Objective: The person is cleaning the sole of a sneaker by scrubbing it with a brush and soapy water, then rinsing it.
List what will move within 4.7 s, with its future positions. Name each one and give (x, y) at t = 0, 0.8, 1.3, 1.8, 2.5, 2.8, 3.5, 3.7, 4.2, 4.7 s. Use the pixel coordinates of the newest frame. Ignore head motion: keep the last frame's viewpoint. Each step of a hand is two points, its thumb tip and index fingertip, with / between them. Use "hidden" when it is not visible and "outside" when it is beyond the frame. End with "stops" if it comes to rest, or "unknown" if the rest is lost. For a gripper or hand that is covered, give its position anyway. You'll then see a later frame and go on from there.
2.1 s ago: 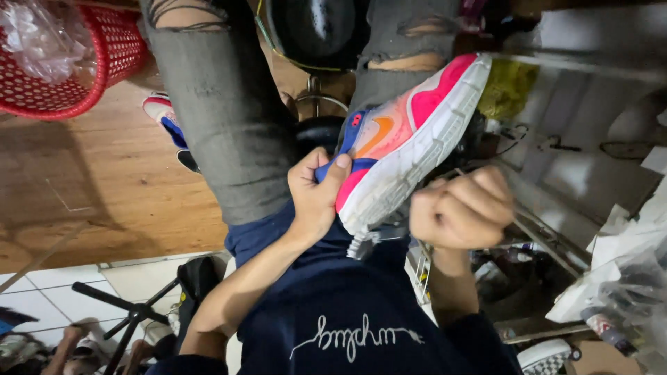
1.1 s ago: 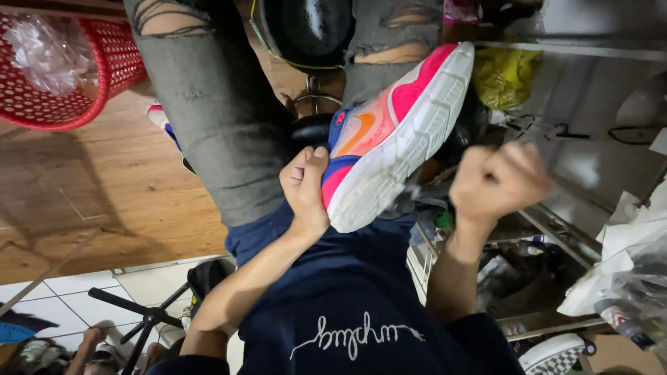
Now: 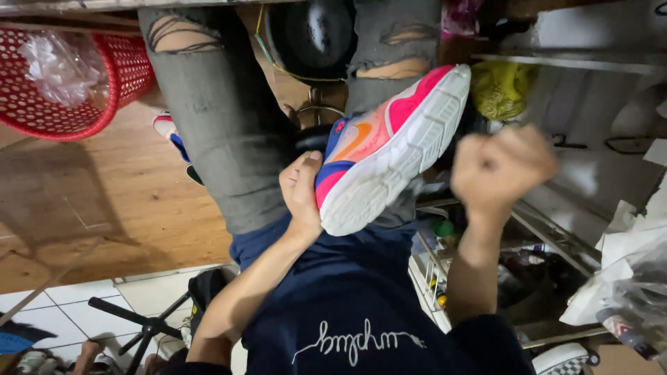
black scrubbing brush: (440, 187) (413, 207) (431, 185) (441, 162) (420, 183) (409, 204) (397, 219) (407, 213) (438, 174) (393, 222)
right hand: (490, 135)/(493, 181) (458, 160)/(450, 194) (481, 135)/(471, 178) (500, 118)/(492, 152) (480, 141)/(463, 179) (452, 158)/(445, 194) (438, 164)/(430, 196) (449, 159)/(442, 191) (488, 135)/(486, 173) (441, 175)/(430, 211)

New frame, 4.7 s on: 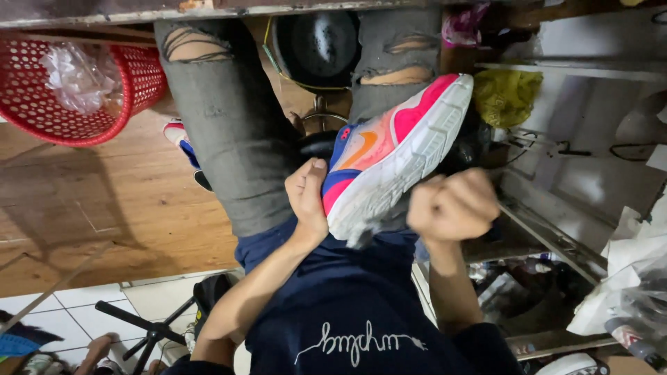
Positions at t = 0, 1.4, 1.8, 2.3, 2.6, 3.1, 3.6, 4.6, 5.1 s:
pink, blue and white sneaker: (395, 154) (398, 157) (400, 158) (400, 159) (402, 163) (400, 163) (404, 167) (409, 175) (408, 174)
black scrubbing brush: (396, 224) (425, 217) (411, 230) (427, 224) (427, 231) (440, 230) (467, 240) (476, 272) (463, 268)
left hand: (321, 162)/(323, 191) (321, 164)/(323, 192) (326, 168)/(323, 198) (326, 165)/(317, 200) (332, 170)/(322, 203) (345, 167)/(327, 199) (360, 195)/(331, 218) (374, 186)/(339, 217) (372, 183)/(338, 216)
right hand: (443, 178)/(433, 213) (468, 172)/(461, 202) (451, 178)/(447, 211) (486, 186)/(487, 232) (494, 191)/(480, 231) (520, 186)/(514, 229) (535, 185)/(522, 227) (564, 259)/(551, 268) (569, 239)/(545, 264)

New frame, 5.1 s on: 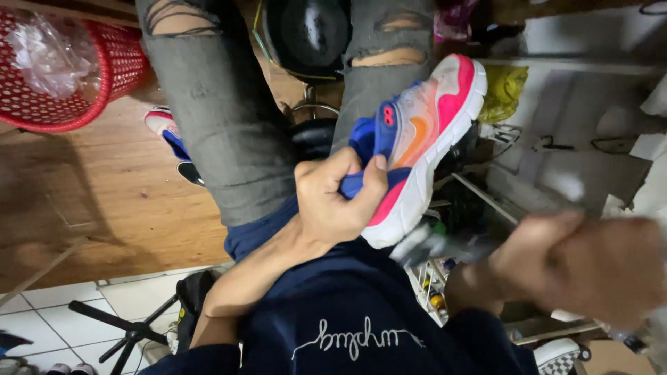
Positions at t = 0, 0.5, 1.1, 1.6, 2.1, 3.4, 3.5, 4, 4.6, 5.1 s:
pink, blue and white sneaker: (418, 146) (415, 142) (415, 146) (425, 143) (431, 137) (429, 140) (433, 143) (431, 143) (395, 114) (387, 112)
black scrubbing brush: (469, 247) (485, 226) (487, 227) (475, 205) (462, 225) (483, 241) (489, 258) (483, 237) (453, 168) (414, 187)
left hand: (379, 156)/(343, 192) (379, 155)/(343, 190) (381, 156)/(344, 191) (385, 156)/(348, 191) (383, 153)/(349, 187) (392, 146)/(353, 183) (400, 147)/(360, 184) (399, 135)/(356, 174) (330, 103)/(307, 145) (311, 121)/(313, 148)
right hand: (580, 213)/(553, 239) (594, 212)/(590, 232) (593, 203)/(583, 224) (532, 149)/(533, 186) (521, 156)/(513, 186) (598, 242)/(625, 265) (599, 243)/(583, 264) (597, 205)/(566, 236) (535, 145)/(513, 186) (484, 143)/(470, 184)

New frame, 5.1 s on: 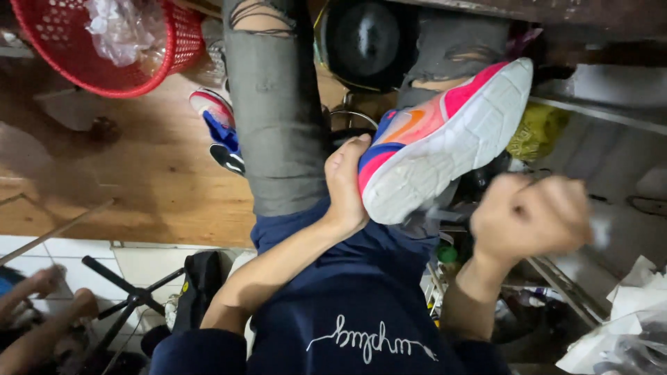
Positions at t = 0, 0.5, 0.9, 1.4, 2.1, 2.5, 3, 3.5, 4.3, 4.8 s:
pink, blue and white sneaker: (443, 141) (454, 134) (456, 135) (443, 141) (442, 139) (438, 143) (449, 135) (443, 131) (425, 128) (427, 128)
black scrubbing brush: (456, 217) (436, 237) (497, 199) (476, 210) (491, 186) (478, 189) (519, 168) (612, 179) outside hidden
left hand: (367, 136)/(364, 162) (374, 138)/(370, 166) (375, 140)/(384, 162) (373, 147)/(379, 154) (368, 139)/(379, 155) (362, 138)/(364, 160) (369, 135)/(373, 155) (364, 121)/(370, 134) (353, 108)/(361, 123) (355, 107)/(362, 121)
right hand: (536, 188)/(515, 225) (521, 208)/(510, 246) (562, 183)/(539, 220) (545, 173)/(526, 212) (543, 158)/(529, 195) (551, 155)/(537, 188) (583, 150)/(565, 172) outside/(608, 158) unknown

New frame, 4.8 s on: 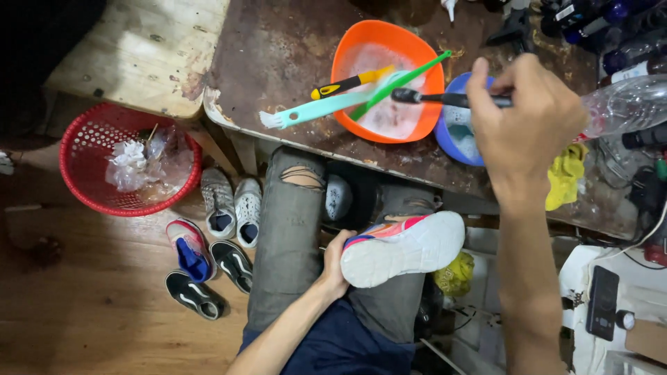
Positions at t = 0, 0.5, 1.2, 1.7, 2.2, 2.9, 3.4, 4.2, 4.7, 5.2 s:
black scrubbing brush: (456, 100) (530, 139) (526, 147) (471, 267) (439, 272) (476, 256) (434, 278) (451, 293) (463, 272) (439, 291)
left hand: (354, 232)/(359, 241) (356, 235)/(359, 246) (355, 237)/(364, 245) (355, 247)/(363, 253) (357, 252)/(362, 260) (354, 252)/(357, 263) (355, 254)/(360, 262) (361, 251)/(367, 259) (369, 248)/(373, 262) (371, 247)/(375, 260)
right hand: (486, 59)/(497, 94) (571, 117)/(565, 152) (577, 123)/(569, 149) (501, 229)/(492, 266) (478, 249)/(476, 273) (511, 247)/(510, 258) (468, 252)/(465, 279) (493, 270)/(512, 295) (480, 273)/(475, 295) (493, 262)/(490, 283)

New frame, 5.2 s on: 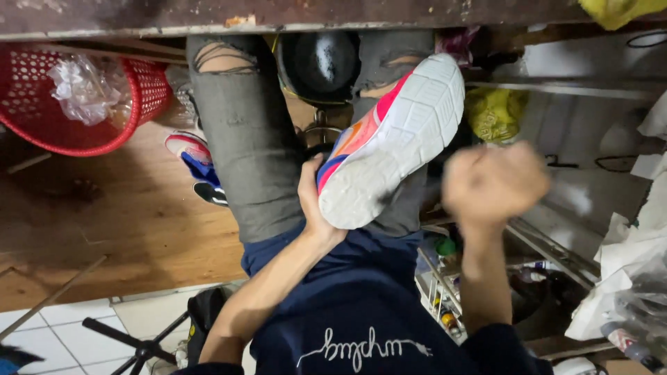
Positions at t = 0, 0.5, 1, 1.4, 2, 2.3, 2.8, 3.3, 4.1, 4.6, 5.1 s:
pink, blue and white sneaker: (391, 142) (391, 142) (389, 146) (387, 148) (382, 153) (377, 156) (367, 172) (367, 167) (370, 159) stops
black scrubbing brush: (427, 190) (401, 225) (457, 170) (433, 185) (434, 179) (438, 183) (458, 169) (482, 129) outside outside outside
left hand: (325, 150)/(338, 163) (326, 150)/(336, 168) (321, 160)/(335, 166) (320, 163)/(332, 170) (325, 165)/(331, 167) (324, 162)/(328, 167) (309, 180)/(319, 182) (309, 180)/(318, 187) (311, 160)/(323, 166) (309, 156)/(312, 168) (317, 157)/(325, 164)
right hand: (516, 134)/(505, 169) (470, 158)/(467, 199) (506, 138)/(497, 173) (500, 139)/(490, 181) (502, 126)/(495, 168) (502, 136)/(491, 174) (519, 127)/(508, 167) (532, 115)/(516, 147) outside outside outside

